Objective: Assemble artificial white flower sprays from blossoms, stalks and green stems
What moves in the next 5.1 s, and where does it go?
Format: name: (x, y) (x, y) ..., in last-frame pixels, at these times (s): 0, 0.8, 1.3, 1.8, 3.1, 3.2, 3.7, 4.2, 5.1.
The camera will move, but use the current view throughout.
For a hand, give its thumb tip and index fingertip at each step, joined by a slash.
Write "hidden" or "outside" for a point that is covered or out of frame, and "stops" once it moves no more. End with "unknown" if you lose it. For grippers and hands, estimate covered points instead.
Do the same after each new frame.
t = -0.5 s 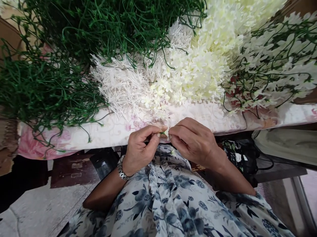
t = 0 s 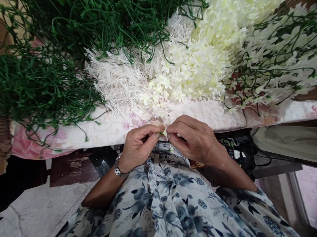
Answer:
left hand: (159, 134)/(163, 134) (158, 135)/(161, 139) (157, 134)/(160, 140) (156, 134)/(159, 141) (159, 135)/(163, 137) (159, 135)/(162, 137) stops

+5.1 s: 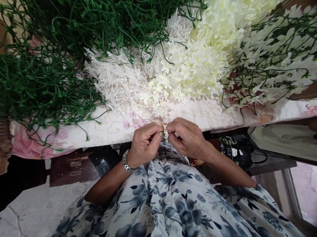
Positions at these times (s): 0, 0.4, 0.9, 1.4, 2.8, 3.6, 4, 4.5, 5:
green stem with white blossoms: (164, 133) (164, 133) (166, 133) (167, 134) (160, 128) outside outside hidden hidden
left hand: (162, 133)/(163, 138) (161, 133)/(162, 141) (162, 133)/(164, 139) (163, 134)/(167, 136) (159, 123)/(156, 126) (167, 133)/(173, 127) (166, 135)/(175, 132) (136, 127)/(141, 120) (74, 131)/(73, 122)
right hand: (171, 133)/(168, 134) (172, 131)/(169, 135) (172, 133)/(167, 133) (174, 134)/(170, 136) (174, 141)/(169, 126) outside/(309, 62) outside/(305, 68) (212, 104)/(206, 102) (174, 118)/(167, 116)

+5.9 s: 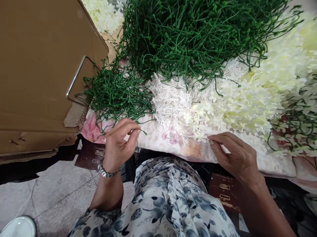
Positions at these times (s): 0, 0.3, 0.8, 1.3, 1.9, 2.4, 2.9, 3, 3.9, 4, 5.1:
forked green plastic stem: (139, 132) (168, 141) (196, 154) (192, 140) (199, 144) (190, 143) (189, 144) (189, 145) (200, 151) (201, 152) (195, 150)
white fabric blossom: hidden hidden hidden (200, 133) (203, 143) (199, 146) (198, 149) (199, 150) (207, 154) (206, 153) (197, 148)
left hand: (137, 131)/(141, 131) (167, 134)/(166, 135) (195, 153)/(197, 154) (191, 140)/(192, 142) (199, 146)/(203, 144) (193, 145)/(194, 146) (195, 148)/(194, 147) (196, 148)/(194, 149) (196, 153)/(207, 155) (196, 154)/(204, 158) (192, 150)/(194, 158)
right hand: (212, 142)/(209, 140) (204, 153)/(201, 147) (201, 159)/(198, 155) (207, 138)/(202, 136) (211, 146)/(208, 146) (209, 155)/(208, 145) (205, 155)/(201, 151) (207, 155)/(202, 152) (214, 156)/(211, 155) (213, 156)/(209, 156) (205, 153)/(199, 154)

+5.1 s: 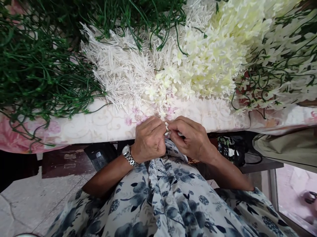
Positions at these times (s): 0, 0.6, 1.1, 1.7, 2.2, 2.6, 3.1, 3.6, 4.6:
forked green plastic stem: (164, 130) (165, 135) (168, 132) (166, 130) (158, 135) (150, 135) (132, 124) (139, 125) (159, 126)
white fabric blossom: (166, 127) (169, 131) (173, 131) (169, 128) (162, 124) (146, 131) (116, 123) (124, 125) (150, 123)
left hand: (161, 131)/(165, 139) (164, 133)/(169, 138) (166, 132)/(172, 134) (164, 130)/(167, 135) (155, 129)/(157, 127) (162, 137)/(162, 137) (139, 122)/(138, 121) (146, 126)/(144, 125) (174, 128)/(168, 127)
right hand: (174, 130)/(169, 133) (179, 137)/(175, 136) (178, 134)/(175, 134) (176, 129)/(170, 130) (173, 146)/(168, 148) (165, 144)/(158, 140) (163, 120)/(162, 121) (176, 115)/(172, 119) (175, 127)/(174, 127)

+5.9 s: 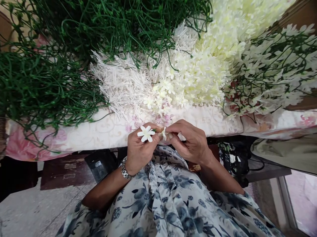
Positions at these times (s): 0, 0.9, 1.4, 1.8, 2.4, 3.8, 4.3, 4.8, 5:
forked green plastic stem: (157, 134) (156, 134) (156, 133) (160, 135) (162, 139) (160, 138) (161, 137) stops
white fabric blossom: (146, 134) (146, 134) (147, 134) (148, 139) (155, 142) (159, 141) (152, 139) (158, 143) (158, 142)
white fabric blossom: (164, 134) (163, 132) (169, 134) (174, 135) (169, 135) (165, 133) (168, 136) stops
left hand: (161, 133)/(160, 132) (159, 133)/(161, 132) (159, 133)/(165, 128) (164, 136)/(168, 131) (163, 140)/(169, 140) (157, 141)/(163, 144) (162, 138)/(166, 142) (165, 140)/(168, 143) (164, 140)/(167, 142)
right hand: (172, 136)/(166, 134) (167, 134)/(165, 133) (173, 135)/(173, 138) (176, 136)/(177, 138) (175, 137)/(172, 139) (170, 136)/(167, 139) (173, 137)/(170, 139) stops

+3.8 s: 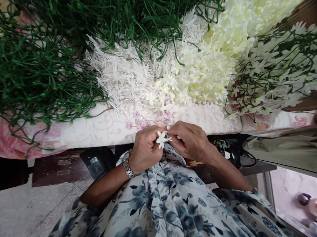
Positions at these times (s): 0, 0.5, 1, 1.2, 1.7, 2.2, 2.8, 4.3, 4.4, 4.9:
forked green plastic stem: (163, 136) (164, 135) (167, 138) (166, 137) (165, 136) (160, 131) (171, 128) hidden hidden hidden
white fabric blossom: (161, 139) (154, 137) (161, 142) (161, 141) (161, 140) (149, 129) (163, 125) hidden hidden hidden
white fabric blossom: (168, 131) (171, 134) (173, 135) (171, 134) (170, 132) (170, 130) (178, 127) hidden hidden hidden
left hand: (160, 139)/(166, 143) (165, 136)/(169, 141) (168, 139)/(171, 142) (167, 138)/(170, 140) (166, 137)/(168, 139) (163, 131)/(164, 135) (177, 131)/(173, 136) (129, 122)/(133, 117) (124, 122)/(127, 117) (70, 127)/(75, 118)
right hand: (173, 134)/(170, 138) (176, 136)/(174, 137) (177, 136)/(175, 139) (175, 136)/(173, 138) (173, 134)/(171, 136) (182, 135)/(181, 131) (186, 131)/(180, 131) (224, 109)/(225, 101) (194, 116)/(190, 112) (168, 112)/(164, 112)

